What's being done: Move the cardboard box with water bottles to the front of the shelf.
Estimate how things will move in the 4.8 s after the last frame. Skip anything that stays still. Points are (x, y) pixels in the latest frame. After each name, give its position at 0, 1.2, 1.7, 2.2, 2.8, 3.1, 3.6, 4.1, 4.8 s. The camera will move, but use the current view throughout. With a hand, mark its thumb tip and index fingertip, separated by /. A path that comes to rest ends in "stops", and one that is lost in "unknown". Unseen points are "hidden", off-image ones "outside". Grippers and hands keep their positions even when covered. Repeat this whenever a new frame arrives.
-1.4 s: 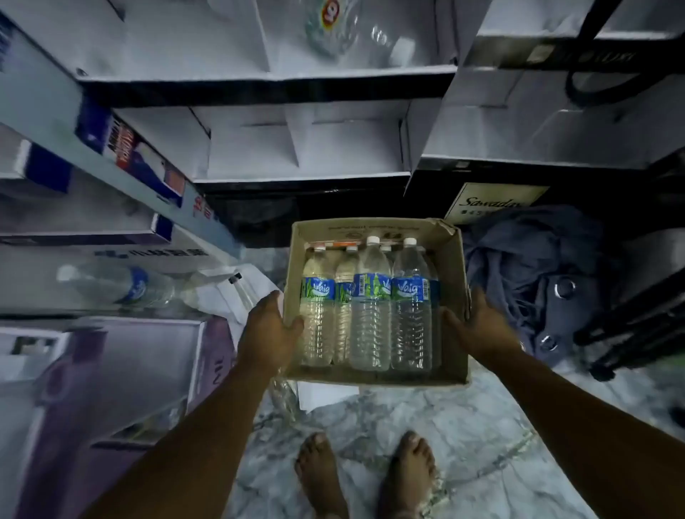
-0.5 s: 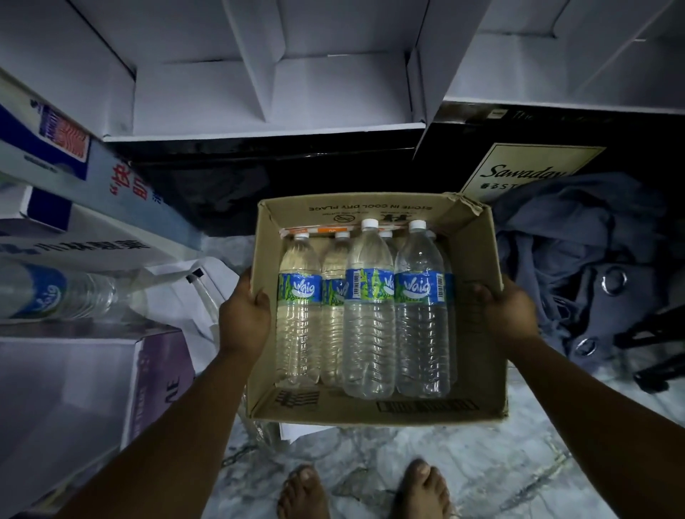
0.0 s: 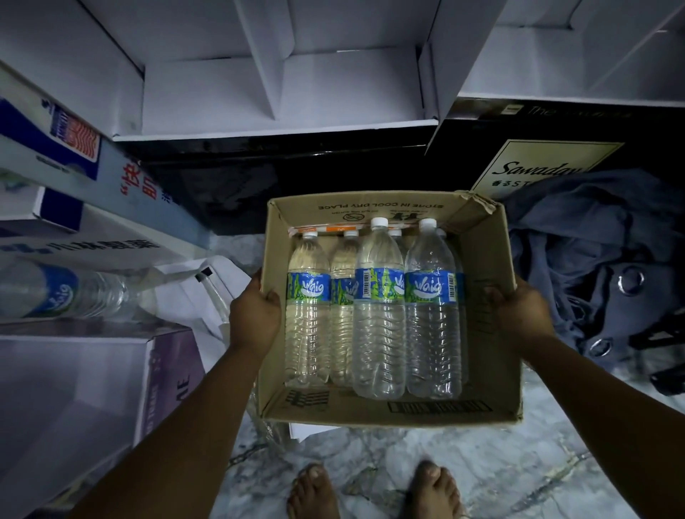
open cardboard box: (389, 309) (389, 345) (449, 437) hidden hidden hidden hidden hidden hidden
clear water bottle with blue label: (379, 311) (382, 342) (440, 435) hidden hidden hidden hidden hidden hidden
clear water bottle with blue label: (432, 311) (436, 342) (546, 422) hidden hidden hidden hidden hidden hidden
left hand: (270, 290)/(266, 272) (260, 332)/(260, 318) (189, 444)/(187, 419) unknown
right hand: (489, 289)/(493, 281) (505, 329)/(505, 324) (675, 388)/(659, 377) unknown

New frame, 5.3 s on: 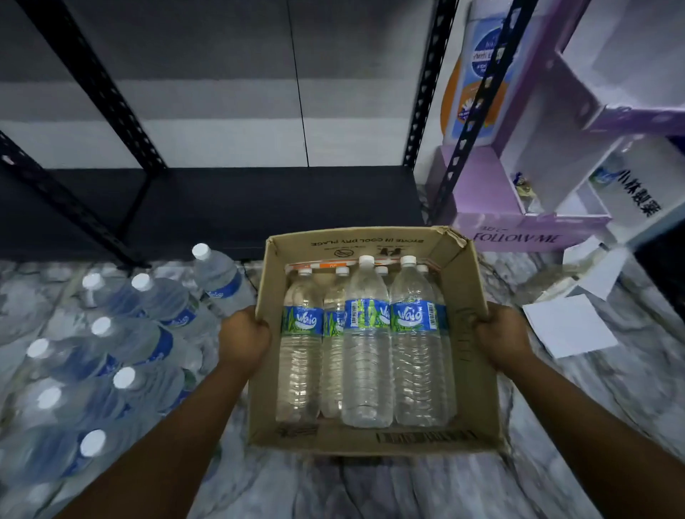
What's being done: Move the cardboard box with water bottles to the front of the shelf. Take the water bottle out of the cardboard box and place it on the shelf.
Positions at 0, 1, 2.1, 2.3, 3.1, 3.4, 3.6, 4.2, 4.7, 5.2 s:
open cardboard box: (374, 340) (369, 323) stops
clear water bottle with blue label: (367, 342) (364, 333) (364, 332) (364, 332) (364, 336) (363, 335) (363, 335) (362, 323) (362, 321) (366, 318)
clear water bottle with blue label: (415, 342) (401, 331) (400, 330) (400, 330) (401, 334) (399, 332) (399, 334) (398, 323) (398, 322) (403, 320)
left hand: (262, 318)/(263, 326) (284, 303)/(281, 307) (327, 308)/(319, 287) (347, 305)/(338, 289) (371, 293)/(348, 279) (367, 294)/(350, 279) (368, 294)/(349, 276) (368, 290)/(347, 266) (367, 281)/(351, 262) (377, 283)/(354, 256)
right hand: (475, 315)/(472, 322) (444, 302)/(447, 309) (414, 295)/(418, 280) (396, 294)/(402, 273) (384, 290)/(393, 280) (378, 288)/(390, 276) (380, 291)/(387, 277) (381, 278)/(385, 265) (380, 281)/(385, 263) (387, 281)/(400, 257)

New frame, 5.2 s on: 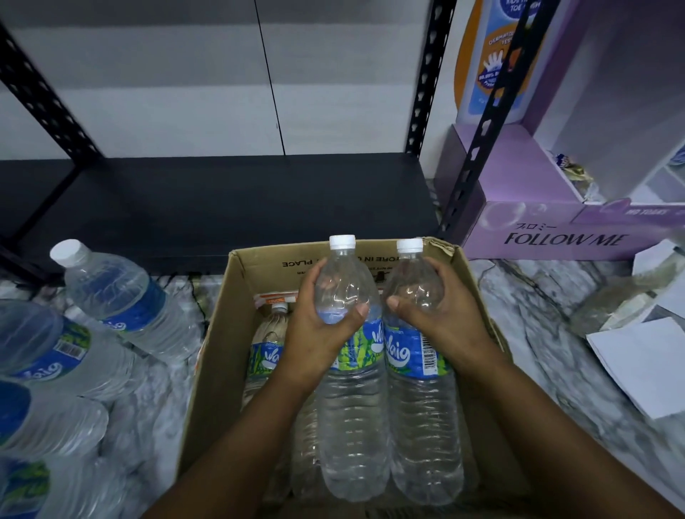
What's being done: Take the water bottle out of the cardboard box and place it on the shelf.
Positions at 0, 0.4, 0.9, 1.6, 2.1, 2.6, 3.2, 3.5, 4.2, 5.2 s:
clear water bottle with blue label: (350, 369) (358, 367) (354, 378) (356, 393) (341, 412) hidden hidden hidden hidden hidden
clear water bottle with blue label: (420, 372) (429, 376) (430, 381) (438, 392) (464, 406) hidden hidden hidden hidden hidden
left hand: (370, 304)/(331, 259) (384, 315)/(346, 257) (381, 322)/(338, 263) (384, 337)/(338, 272) (380, 342)/(321, 262) unknown
right hand: (387, 301)/(409, 260) (404, 318)/(425, 259) (404, 324)/(430, 259) (405, 330)/(439, 261) (415, 330)/(472, 249) unknown

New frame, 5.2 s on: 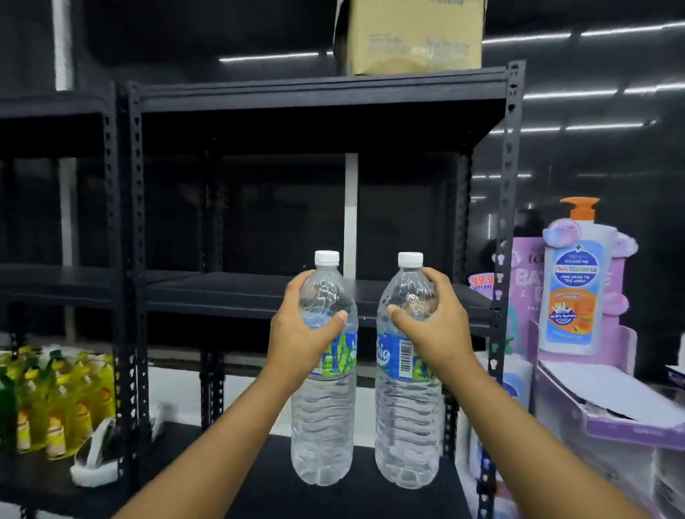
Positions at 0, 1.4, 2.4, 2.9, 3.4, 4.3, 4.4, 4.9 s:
clear water bottle with blue label: (324, 370) (272, 240) stops
clear water bottle with blue label: (409, 372) (309, 243) (307, 239) (309, 238) (305, 238) (296, 238) stops
left hand: (342, 316)/(319, 274) (282, 199)/(270, 183) (288, 241)/(256, 212) (282, 270)/(261, 239) (278, 268)/(260, 238) (273, 266)/(264, 243) stops
right hand: (390, 310)/(414, 270) (297, 197)/(311, 183) (289, 248)/(324, 217) (301, 268)/(322, 237) (294, 268)/(317, 238) (287, 263)/(304, 239) stops

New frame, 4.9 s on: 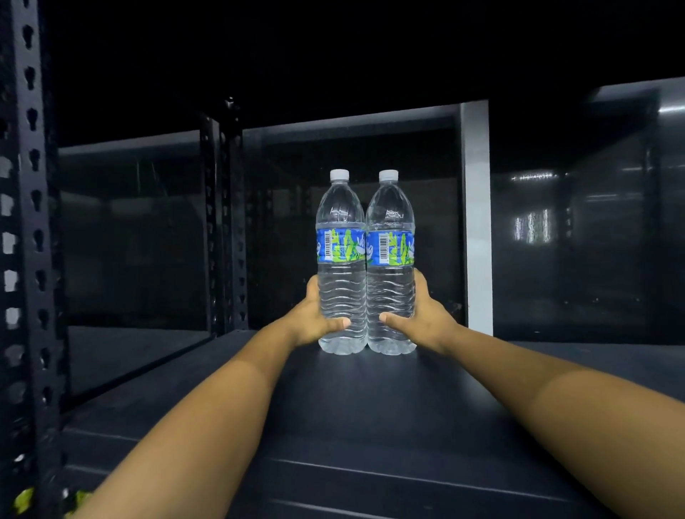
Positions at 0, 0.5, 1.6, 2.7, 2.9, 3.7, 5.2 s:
left hand: (349, 323)/(329, 276) (352, 298)/(313, 258) (356, 301)/(324, 262) (359, 304)/(325, 262) (355, 305)/(331, 264) (361, 308)/(327, 262) (358, 314)/(325, 265)
right hand: (378, 315)/(406, 265) (379, 302)/(412, 258) (372, 299)/(408, 249) (374, 306)/(416, 254) (386, 303)/(412, 256) (371, 310)/(417, 255) (380, 310)/(406, 265)

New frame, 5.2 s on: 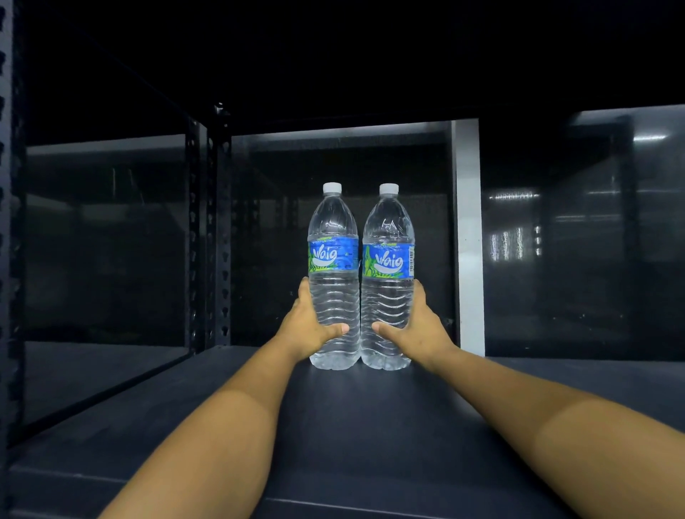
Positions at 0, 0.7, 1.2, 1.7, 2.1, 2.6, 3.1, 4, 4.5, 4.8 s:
left hand: (350, 330)/(316, 278) (338, 354)/(314, 298) (364, 373)/(335, 351) (411, 389)/(373, 364) (525, 430)/(437, 384) unknown
right hand: (373, 326)/(400, 279) (390, 348)/(402, 313) (393, 373)/(403, 358) (444, 398)/(452, 379) (628, 447)/(584, 397) unknown

